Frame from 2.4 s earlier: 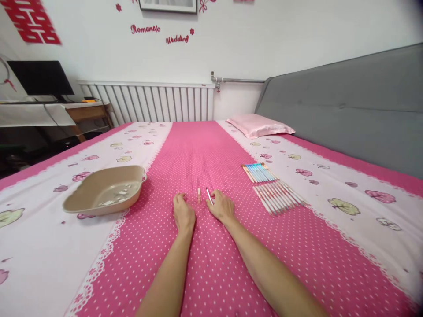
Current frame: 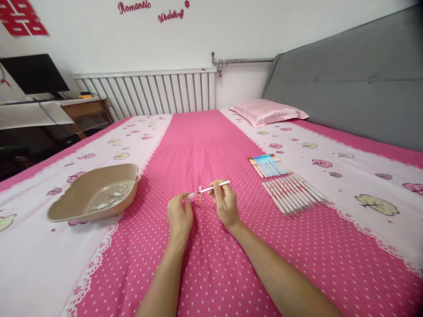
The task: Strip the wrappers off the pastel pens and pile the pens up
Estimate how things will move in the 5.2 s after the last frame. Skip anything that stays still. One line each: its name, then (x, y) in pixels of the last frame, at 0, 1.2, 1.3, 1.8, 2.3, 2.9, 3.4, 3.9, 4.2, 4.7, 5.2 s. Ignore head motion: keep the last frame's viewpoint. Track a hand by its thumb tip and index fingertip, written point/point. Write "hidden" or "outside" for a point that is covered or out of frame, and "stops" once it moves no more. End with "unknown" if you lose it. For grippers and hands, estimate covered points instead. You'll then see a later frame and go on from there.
white pen refill: (214, 187) (183, 183) (184, 183) (186, 183) (186, 184) (189, 184) (209, 190) (213, 192) (214, 192) (211, 190) hidden
pale pink pen grip section: (189, 196) (187, 193) (187, 193) (188, 194) (188, 194) (191, 194) (206, 201) (208, 202) (209, 202) (207, 200) (206, 200)
pink patterned pen barrel: (200, 195) (201, 193) (203, 194) (205, 187) (210, 186) (211, 185) (227, 174) (228, 174) (226, 174) (215, 178) (214, 179)
left hand: (188, 199)/(191, 194) (193, 196)/(193, 194) (193, 197)/(193, 195) (194, 198)/(194, 196) (195, 198)/(195, 196) (197, 199)/(197, 197) (210, 207)/(211, 210) (211, 208)/(212, 212) (211, 208)/(212, 212) (209, 206)/(212, 209) (206, 205)/(213, 206)
right hand: (216, 185)/(209, 187) (200, 205)/(198, 204) (203, 201)/(201, 203) (205, 197)/(207, 186) (206, 196)/(215, 176) (208, 189)/(212, 178) (223, 176)/(222, 181) (224, 176)/(221, 176) (224, 176)/(220, 176) (214, 182)/(209, 180) (212, 185)/(208, 180)

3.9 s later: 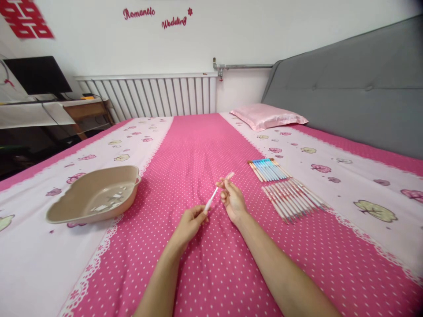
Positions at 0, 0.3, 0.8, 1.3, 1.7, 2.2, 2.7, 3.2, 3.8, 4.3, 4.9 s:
pink patterned pen barrel: (228, 178) (226, 178) (215, 182) (214, 182) (213, 182) (212, 182) (210, 182) (209, 183) (209, 184) (208, 184) (212, 186)
right hand: (224, 180)/(221, 179) (224, 180)/(220, 180) (215, 186)/(209, 184) (212, 188)/(209, 183) (211, 189)/(207, 185) (210, 190)/(207, 187) (209, 192)/(204, 187) (208, 194)/(208, 191) (208, 195)/(206, 189) stops

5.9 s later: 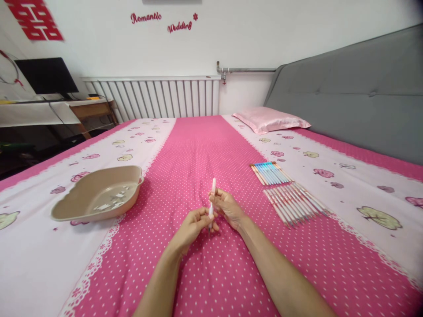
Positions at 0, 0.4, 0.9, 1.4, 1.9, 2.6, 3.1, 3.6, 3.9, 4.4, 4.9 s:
right hand: (209, 198)/(210, 195) (211, 197)/(205, 188) stops

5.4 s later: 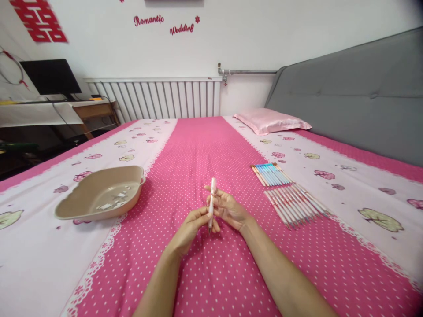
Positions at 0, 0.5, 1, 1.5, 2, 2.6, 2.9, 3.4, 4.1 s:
pale pink pen grip section: (211, 212) (211, 212) (211, 212) (211, 211) (210, 212) (209, 209) (213, 208) (214, 205) (216, 205)
pink patterned pen barrel: (213, 188) (213, 188) (213, 189) (214, 189) (213, 188) (211, 187) (218, 184) (223, 181) (221, 179)
left hand: (213, 213)/(221, 216) (213, 213)/(220, 217) (214, 213)/(219, 217) (214, 212)/(219, 215) (212, 212)/(220, 215) (215, 211)/(217, 212) (210, 209)/(223, 216) (211, 210)/(220, 224) (215, 215)/(217, 227)
right hand: (212, 200)/(207, 188) (214, 197)/(207, 188) (212, 201)/(206, 189) (211, 200)/(207, 189) (211, 201)/(206, 191) (210, 199)/(207, 193) (217, 194)/(213, 185) (221, 191)/(219, 181) (219, 192)/(218, 183)

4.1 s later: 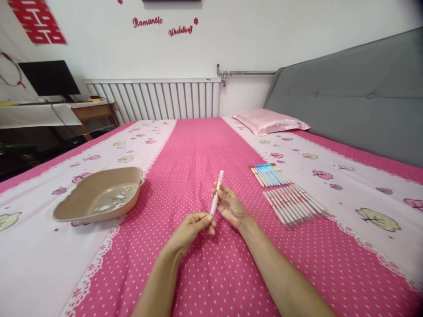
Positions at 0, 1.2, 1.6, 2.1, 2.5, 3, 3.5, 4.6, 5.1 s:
pale pink pen grip section: (214, 206) (201, 196) (222, 199) (284, 225) (278, 217) (275, 212) (277, 216) stops
pink patterned pen barrel: (219, 180) (197, 176) (218, 179) (272, 203) (268, 199) (265, 197) (265, 200) stops
left hand: (213, 216)/(216, 228) (207, 210)/(209, 211) (213, 226)/(208, 219) (161, 306)/(166, 268) unknown
right hand: (218, 193)/(216, 184) (203, 206)/(204, 206) (225, 207)/(223, 208) (294, 240)/(290, 240) (289, 227)/(285, 228) (284, 222)/(283, 225) (276, 227)/(282, 237) (273, 232)/(280, 243) (274, 232)/(280, 242)

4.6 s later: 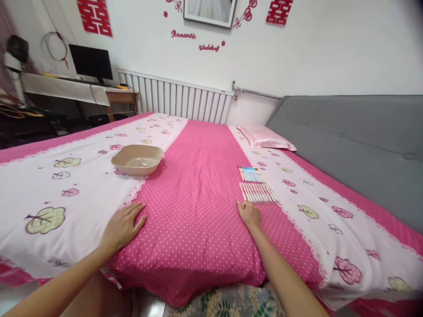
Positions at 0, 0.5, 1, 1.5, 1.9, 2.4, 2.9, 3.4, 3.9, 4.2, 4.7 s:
left hand: (146, 217)/(144, 206) (146, 217)/(144, 205) (146, 217)/(144, 205) (167, 183)/(159, 166) (199, 153)/(194, 131) (205, 159)/(201, 142) (202, 166)/(201, 151) (201, 168)/(201, 153) (201, 169)/(201, 154) stops
right hand: (239, 202)/(243, 210) (240, 203)/(243, 210) (240, 203)/(242, 210) (242, 183)/(242, 191) (228, 154)/(239, 133) (219, 161)/(229, 145) (216, 167)/(224, 152) (217, 169)/(223, 154) stops

